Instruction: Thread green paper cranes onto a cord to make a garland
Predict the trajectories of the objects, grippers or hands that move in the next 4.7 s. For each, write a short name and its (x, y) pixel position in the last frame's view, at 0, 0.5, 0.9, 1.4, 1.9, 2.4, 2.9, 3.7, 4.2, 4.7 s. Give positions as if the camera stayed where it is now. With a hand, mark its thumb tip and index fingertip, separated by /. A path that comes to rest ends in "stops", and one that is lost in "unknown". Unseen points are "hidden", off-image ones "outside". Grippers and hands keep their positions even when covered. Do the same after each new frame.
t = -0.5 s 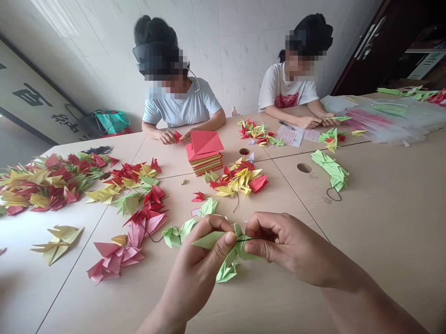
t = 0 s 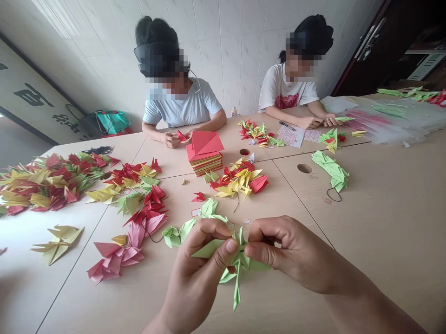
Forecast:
green paper cranes strung on a black cord: (236, 257) (237, 261) (244, 270) (248, 276) (248, 275) (245, 267) (251, 256) (268, 238) (261, 237) (265, 245)
left hand: (232, 238)/(229, 241) (232, 240)/(226, 243) (242, 260)/(239, 260) (250, 267)/(245, 272) (245, 261)/(241, 268) (227, 241)/(221, 242) (210, 228)/(212, 218) (243, 244)/(244, 234) (242, 255)/(233, 247) (241, 258)/(246, 249)
right hand: (239, 257)/(263, 260) (247, 273)/(266, 266) (252, 281)/(276, 273) (251, 284)/(278, 277) (248, 267)/(275, 274) (252, 275)/(279, 270) (266, 241)/(281, 256) (297, 203)/(301, 222) (277, 219)/(278, 223) (259, 238)/(279, 247)

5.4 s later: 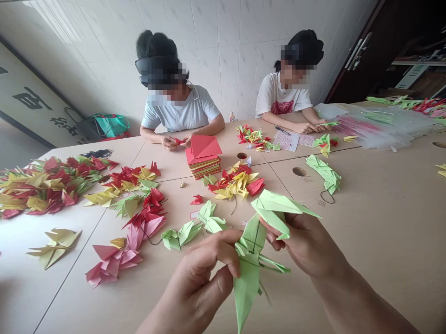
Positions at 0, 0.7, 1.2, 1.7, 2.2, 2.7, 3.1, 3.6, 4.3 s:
green paper cranes strung on a black cord: (261, 244) (259, 245) (259, 248) (263, 242) (269, 224) (282, 238) (282, 282) (290, 281) (276, 270)
left hand: (227, 262)/(234, 286) (225, 256)/(231, 262) (241, 247)/(223, 255) (224, 237)/(227, 237) (254, 266)/(253, 230) (233, 243)/(240, 242) (232, 249)/(237, 229) (228, 245)/(230, 223) (234, 261)/(245, 227)
right hand: (259, 222)/(277, 236) (254, 234)/(268, 245) (252, 243)/(274, 251) (261, 227)/(271, 239) (275, 197)/(281, 214) (284, 211)/(288, 229) (278, 272)/(279, 284) (293, 270)/(287, 266) (267, 248)/(267, 251)

